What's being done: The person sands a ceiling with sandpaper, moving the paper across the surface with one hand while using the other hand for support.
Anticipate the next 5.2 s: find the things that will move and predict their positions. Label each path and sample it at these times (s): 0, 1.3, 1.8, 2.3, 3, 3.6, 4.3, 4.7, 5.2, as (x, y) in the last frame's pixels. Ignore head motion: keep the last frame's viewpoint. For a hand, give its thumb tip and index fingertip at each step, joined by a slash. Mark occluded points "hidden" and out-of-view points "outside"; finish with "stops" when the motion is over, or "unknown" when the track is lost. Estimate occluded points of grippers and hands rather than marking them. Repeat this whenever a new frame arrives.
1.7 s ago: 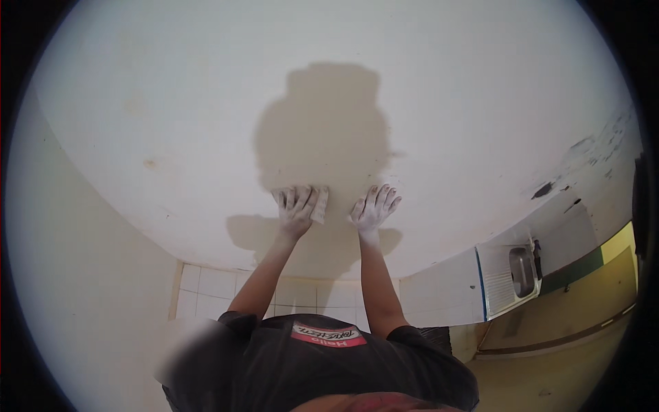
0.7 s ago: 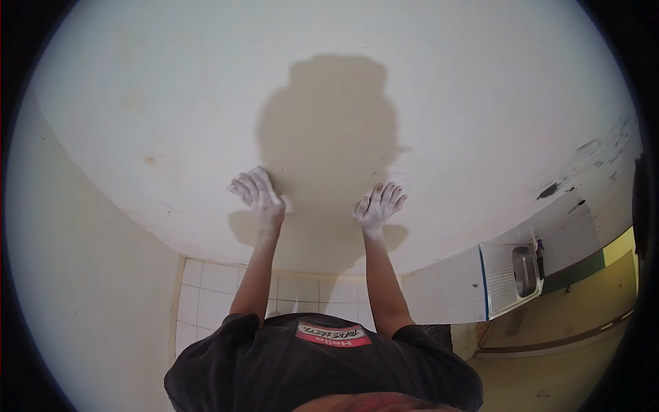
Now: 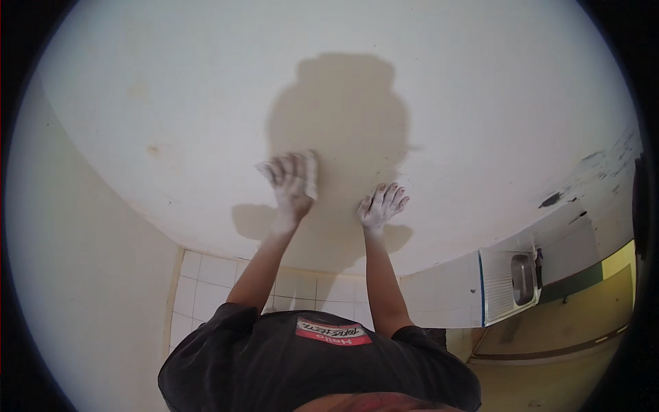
folded sheet of sandpaper: (293, 172) (315, 193) (290, 180) (278, 173) (329, 244) (368, 184) (369, 187) (374, 209) (367, 216)
left hand: (304, 180)/(296, 159) (312, 198)/(315, 180) (297, 187)/(285, 167) (293, 178)/(279, 162) (320, 251)/(319, 246) (282, 164)/(276, 144) (283, 169)/(282, 149) stops

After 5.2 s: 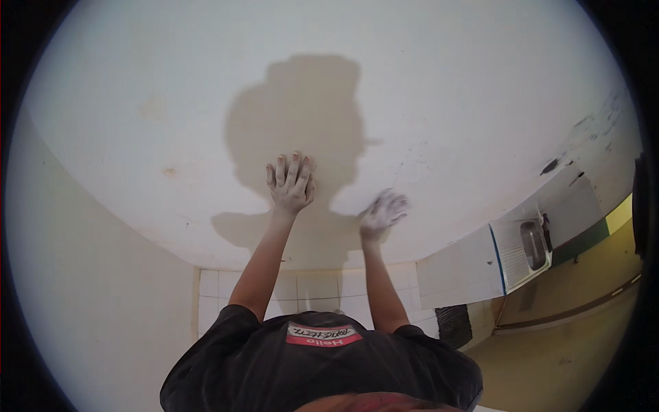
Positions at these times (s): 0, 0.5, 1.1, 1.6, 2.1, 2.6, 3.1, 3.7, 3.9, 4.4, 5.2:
folded sheet of sandpaper: (386, 207) (358, 203) (361, 201) (363, 195) (377, 176) (401, 175) (416, 181) (421, 176) (367, 186) (390, 170) (391, 201)
left hand: (306, 176)/(305, 157) (308, 175)/(307, 156) (308, 172)/(298, 152) (306, 176)/(295, 157) (313, 179)/(293, 159) (317, 191)/(293, 163) (314, 192)/(293, 165) (316, 192)/(296, 164) (321, 189)/(300, 161) unknown
right hand: (377, 202)/(393, 191) (352, 203)/(362, 186) (351, 205)/(356, 188) (351, 200)/(359, 182) (363, 184)/(373, 165) (379, 182)/(395, 166) (401, 179)/(421, 167) (405, 175)/(423, 162) (360, 193)/(368, 174) (373, 176)/(388, 158) (375, 207)/(380, 189)

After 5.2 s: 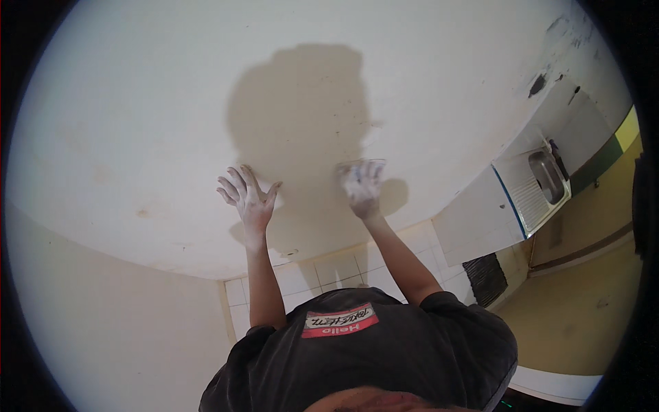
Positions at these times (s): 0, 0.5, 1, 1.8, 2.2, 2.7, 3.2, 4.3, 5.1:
folded sheet of sandpaper: (359, 174) (327, 179) (331, 160) (348, 176) (331, 156) (317, 213) (336, 199) (376, 159) (358, 145)
right hand: (345, 184)/(343, 165) (320, 186)/(318, 165) (323, 170)/(325, 147) (340, 184)/(339, 166) (328, 165)/(333, 143) (318, 230)/(309, 218) (332, 212)/(319, 204) (357, 164)/(365, 145) (339, 152)/(348, 128)

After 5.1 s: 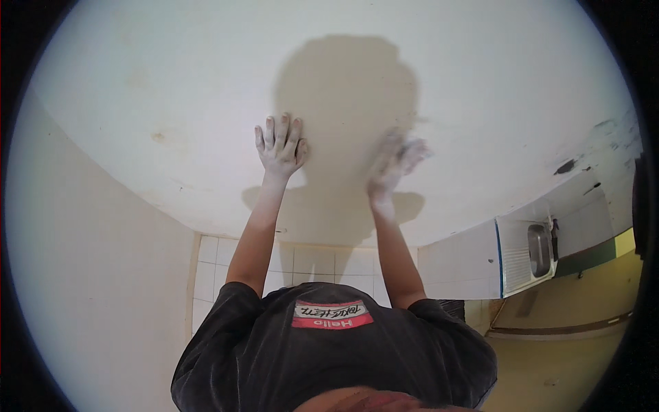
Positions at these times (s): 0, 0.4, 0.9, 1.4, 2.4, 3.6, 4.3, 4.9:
folded sheet of sandpaper: (397, 153) (348, 213) (337, 218) (312, 106) (313, 158) (258, 161) (250, 151) (268, 144)
left hand: (298, 138)/(294, 118) (309, 178)/(301, 156) (330, 217)/(337, 209) (320, 118)/(339, 92) (317, 167)/(324, 147) (279, 164)/(269, 146) (272, 156)/(259, 137) (289, 155)/(279, 133)
right hand: (377, 153)/(394, 134) (345, 221)/(339, 205) (342, 215)/(337, 205) (388, 121)/(385, 95) (393, 145)/(397, 125) (384, 164)/(391, 146) stops

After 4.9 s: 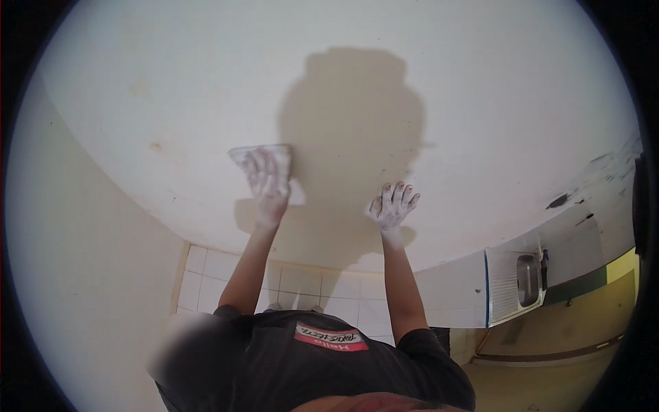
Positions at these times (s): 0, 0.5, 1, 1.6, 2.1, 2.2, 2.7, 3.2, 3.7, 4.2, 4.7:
folded sheet of sandpaper: (265, 165) (250, 178) (283, 197) (275, 195) (308, 202) (277, 197) (310, 202) (315, 179) (299, 152) (262, 170) (278, 195)
left hand: (284, 178)/(276, 155) (269, 188)/(264, 165) (284, 208)/(289, 186) (280, 201)/(281, 183) (299, 210)/(311, 191) (281, 205)/(283, 185) (301, 210)/(311, 191) (307, 193)/(313, 168) (302, 171)/(305, 143) (275, 182)/(271, 157) (284, 207)/(285, 186)

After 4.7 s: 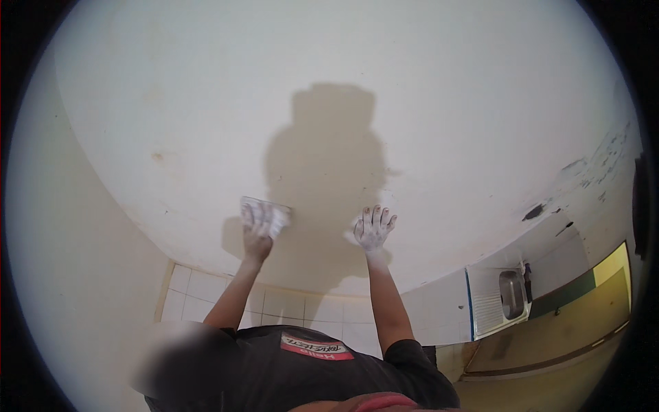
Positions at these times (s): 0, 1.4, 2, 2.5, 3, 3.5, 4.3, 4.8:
folded sheet of sandpaper: (266, 214) (246, 180) (246, 174) (260, 204) (330, 235) (366, 245) (365, 207) (372, 216)
left hand: (270, 226)/(272, 205) (265, 196)/(266, 173) (265, 188)/(256, 165) (266, 219)/(271, 193) (321, 253)/(332, 235) (304, 224)/(295, 196) (302, 214)/(278, 179) unknown
right hand: (359, 219)/(366, 205) (358, 221)/(362, 207) (358, 221)/(363, 207) (357, 220)/(362, 206) (357, 235)/(366, 215) (357, 244)/(361, 227) (348, 208)/(367, 196) (355, 213)/(367, 201)

